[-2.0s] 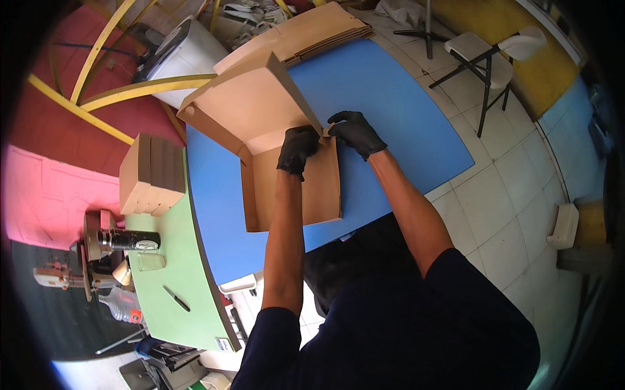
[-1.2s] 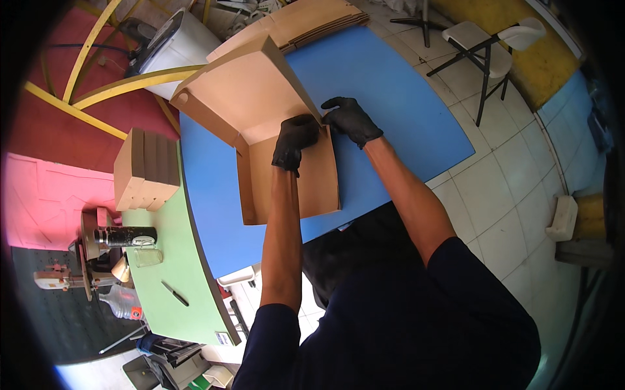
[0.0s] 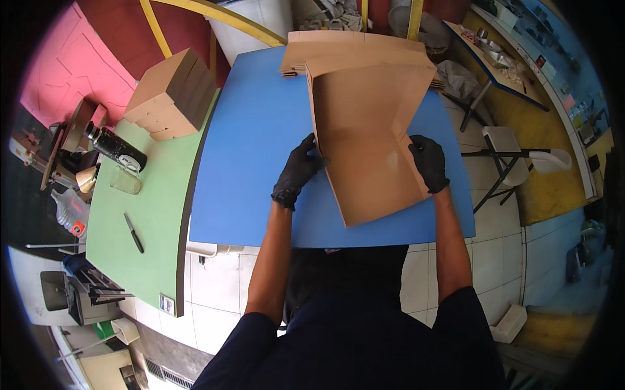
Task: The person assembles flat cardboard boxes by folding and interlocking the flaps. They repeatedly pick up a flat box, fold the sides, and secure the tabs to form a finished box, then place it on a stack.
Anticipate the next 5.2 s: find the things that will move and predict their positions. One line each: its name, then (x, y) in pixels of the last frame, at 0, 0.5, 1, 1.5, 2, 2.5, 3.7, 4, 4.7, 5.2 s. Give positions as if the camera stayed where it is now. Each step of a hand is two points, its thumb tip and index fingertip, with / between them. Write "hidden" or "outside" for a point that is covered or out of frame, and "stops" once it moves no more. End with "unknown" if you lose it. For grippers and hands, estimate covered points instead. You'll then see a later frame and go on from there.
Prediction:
brown cardboard box: (366, 141) (369, 138) (385, 127) (391, 128) (392, 130) (390, 133) (362, 177) (362, 181) (359, 165) (361, 161)
left hand: (327, 154)/(319, 140) (332, 151)/(322, 141) (328, 157)/(318, 141) (331, 152)/(323, 144) (328, 153)/(325, 149) (324, 153)/(320, 145) (288, 159)/(309, 139) (306, 239)/(306, 198) (318, 214)/(313, 199) (320, 212)/(312, 195)
right hand: (410, 145)/(411, 138) (387, 138)/(390, 134) (328, 148)/(331, 151) (332, 149)/(330, 149) (330, 148)/(331, 153) (330, 154)/(329, 156) (406, 155)/(402, 139) (409, 221)/(414, 184) (390, 212)/(390, 191) (395, 210)/(388, 191)

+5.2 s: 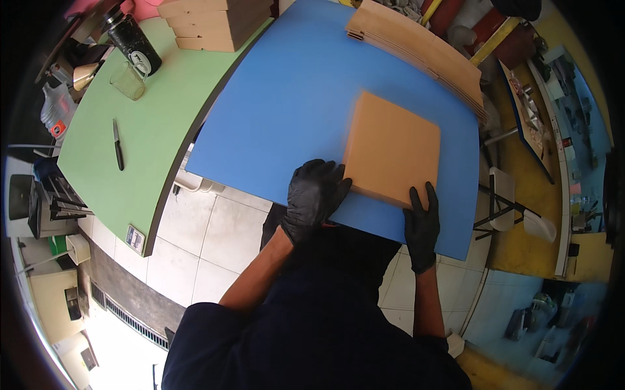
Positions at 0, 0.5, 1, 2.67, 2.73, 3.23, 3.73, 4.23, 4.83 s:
brown cardboard box: (393, 149) (321, 66) outside outside stops
clear glass mug: (127, 81) (127, 81) (127, 81) (109, 82) (109, 82) (107, 75) stops
black metal bottle: (133, 43) (133, 43) (133, 43) (133, 43) (133, 43) (133, 43) (133, 32) (127, 40) (123, 34)
left hand: (345, 185)/(344, 165) (250, 116)/(242, 104) (250, 139)/(247, 134) (130, 86)/(114, 93) (126, 85)/(111, 92) (121, 89)/(105, 91) (159, 51)/(142, 59) (144, 43)/(130, 56) (137, 142)/(131, 136)
right hand: (411, 209)/(414, 190) (383, 125)/(395, 99) outside (226, 89)/(227, 84) (226, 90)/(227, 85) (223, 91)/(224, 85) (229, 84)/(229, 78) (224, 90)/(226, 85) (222, 90)/(224, 84)

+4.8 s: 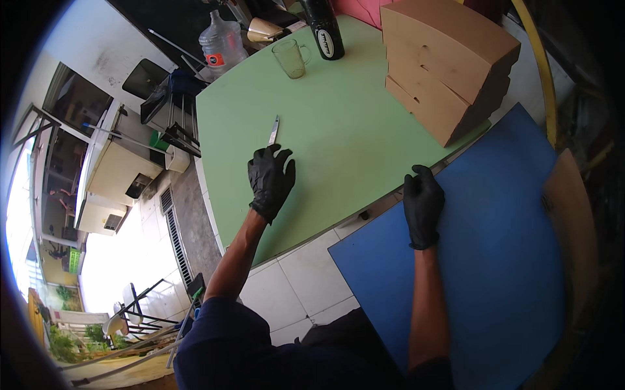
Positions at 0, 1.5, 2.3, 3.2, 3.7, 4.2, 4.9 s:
brown cardboard box: hidden (574, 238) (576, 235) (442, 309) (488, 368) outside hidden
black-handled knife: (271, 142) (270, 99) stops
left hand: (292, 160)/(289, 148) (309, 212)/(311, 199) (320, 211)/(322, 197) (360, 230)/(371, 215) unknown
right hand: (409, 178)/(414, 172) (563, 249)/(561, 246) (581, 238)/(581, 234) (513, 342)/(528, 337) unknown

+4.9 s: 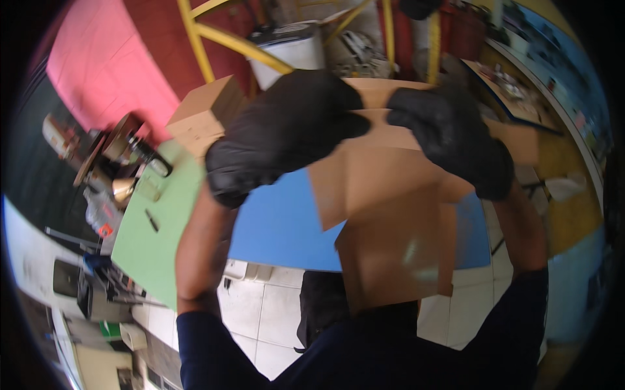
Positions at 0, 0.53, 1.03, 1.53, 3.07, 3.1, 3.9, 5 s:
brown cardboard box: (391, 195) (366, 205) (352, 213) (367, 204) (373, 212) (375, 213) (370, 196) (371, 171)
left hand: (358, 133)/(343, 116) (291, 111)/(281, 101) (250, 126)/(241, 115) (244, 151)/(264, 118) (300, 140)/(312, 144) (301, 139)/(311, 143) (297, 150)/(312, 158) (306, 172)/(310, 166)
right hand: (394, 116)/(388, 111) (398, 112)/(397, 94) (443, 141)/(427, 100) (451, 115)/(448, 98) (414, 127)/(418, 107) (414, 128)/(418, 109) (426, 156)/(419, 148) (425, 153)/(416, 136)

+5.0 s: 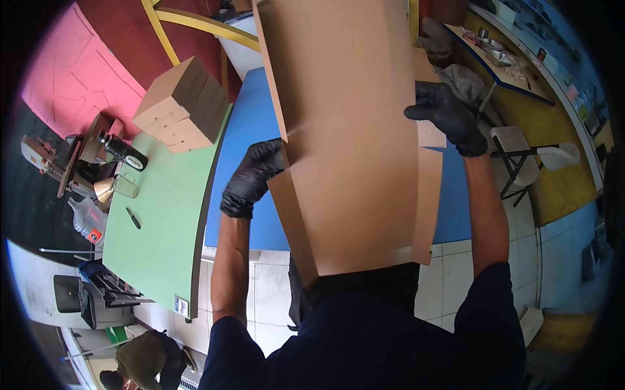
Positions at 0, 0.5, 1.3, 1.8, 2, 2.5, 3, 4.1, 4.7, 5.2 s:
brown cardboard box: (347, 136) (349, 162) (345, 188) (347, 195) (350, 187) (350, 185) (355, 179) (356, 179) (433, 148) (501, 155)
left hand: (274, 144)/(279, 138) (291, 148)/(302, 155) (304, 214)/(311, 221) (304, 239)/(312, 245) (316, 259)/(318, 258) (312, 255)/(315, 254) (309, 246)/(321, 254) (339, 279)/(340, 273) (570, 177)/(590, 107) unknown
right hand: (407, 113)/(395, 96) (395, 143)/(391, 148) (394, 208)/(391, 207) (395, 240)/(388, 239) (399, 236)/(393, 231) (401, 263)/(392, 237) (412, 233)/(405, 222) (412, 265)/(410, 255) unknown

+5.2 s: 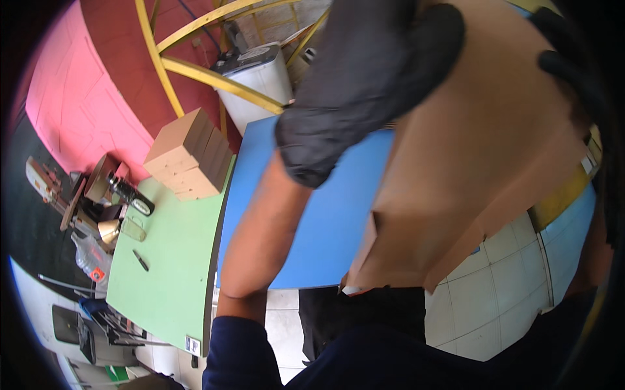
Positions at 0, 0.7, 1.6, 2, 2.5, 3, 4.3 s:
brown cardboard box: (459, 166) (367, 202) (383, 221) (359, 220) (326, 203) (328, 226) (336, 223)
left hand: (462, 30)/outside (296, 138)/(306, 130) (319, 156)/(312, 143) (292, 143)/(278, 131) (223, 117)/(217, 105) (218, 250)/(212, 244) (416, 245)/(405, 248)

